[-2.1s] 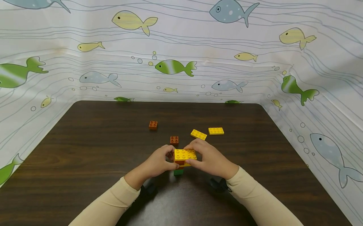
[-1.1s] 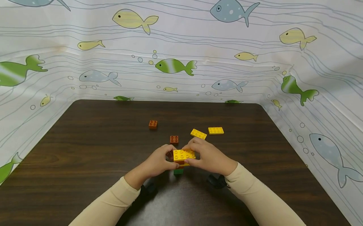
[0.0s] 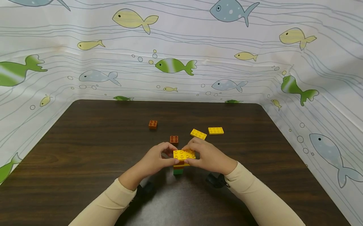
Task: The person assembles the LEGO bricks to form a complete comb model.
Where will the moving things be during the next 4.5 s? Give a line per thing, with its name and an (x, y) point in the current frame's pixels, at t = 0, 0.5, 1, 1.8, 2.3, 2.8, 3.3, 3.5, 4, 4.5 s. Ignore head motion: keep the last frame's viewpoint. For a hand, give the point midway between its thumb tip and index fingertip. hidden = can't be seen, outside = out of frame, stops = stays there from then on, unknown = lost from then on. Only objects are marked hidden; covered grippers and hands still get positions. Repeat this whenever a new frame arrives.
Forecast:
left hand: (175, 158) (175, 158) (175, 158) (169, 144) (165, 135) (169, 137) (171, 140) (171, 141) (171, 141) (169, 137)

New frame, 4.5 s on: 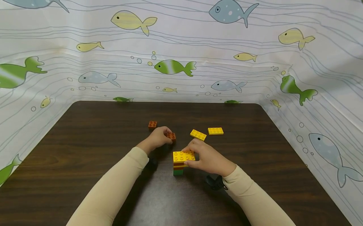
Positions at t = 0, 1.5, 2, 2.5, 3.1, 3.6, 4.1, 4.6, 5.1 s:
brown 2x2 LEGO brick: (171, 136) (175, 148) (178, 153) stops
left hand: (169, 138) (173, 150) (176, 156) (177, 159) stops

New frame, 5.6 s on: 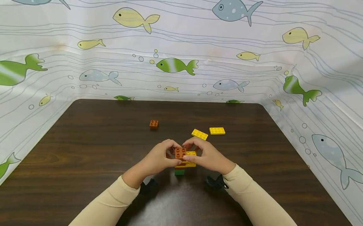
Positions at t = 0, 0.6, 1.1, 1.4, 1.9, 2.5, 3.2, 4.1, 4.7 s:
yellow 2x4 LEGO plate: (200, 134) (200, 134) (200, 134) (200, 134) (199, 135) (200, 135) (197, 132) (194, 139) (191, 146)
right hand: (181, 152) (189, 136) (192, 133) (195, 134) (197, 136) (198, 137) (195, 134) (192, 142) (190, 149)

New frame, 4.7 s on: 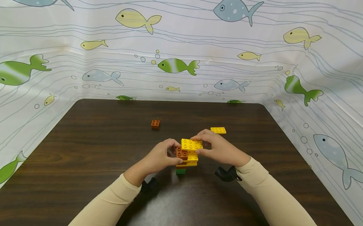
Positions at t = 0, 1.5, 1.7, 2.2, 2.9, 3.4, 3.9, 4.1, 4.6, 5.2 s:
yellow 2x4 LEGO plate: (192, 145) (188, 150) stops
left hand: (179, 157) (178, 158) (179, 158) (177, 152) (177, 153) (177, 154) (176, 153) (172, 150) (156, 134) (149, 126)
right hand: (191, 148) (187, 152) stops

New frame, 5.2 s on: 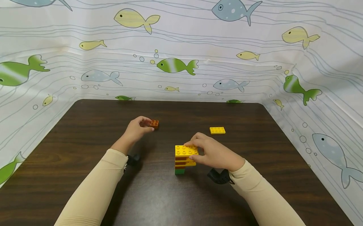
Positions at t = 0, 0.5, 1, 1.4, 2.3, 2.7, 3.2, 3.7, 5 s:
brown 2x2 LEGO brick: (154, 124) (155, 123) (155, 123) (156, 123) (156, 124) (158, 122) (159, 118) (160, 117) (172, 131)
left hand: (148, 126) (151, 124) (151, 124) (151, 122) (153, 125) (153, 124) (155, 120) (156, 118) (169, 133)

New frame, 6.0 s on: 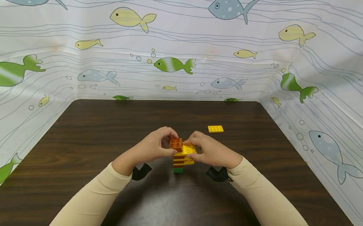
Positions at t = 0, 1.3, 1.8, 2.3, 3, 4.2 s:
right hand: (184, 153) (182, 151) (178, 147) (178, 148) (181, 145) (209, 125)

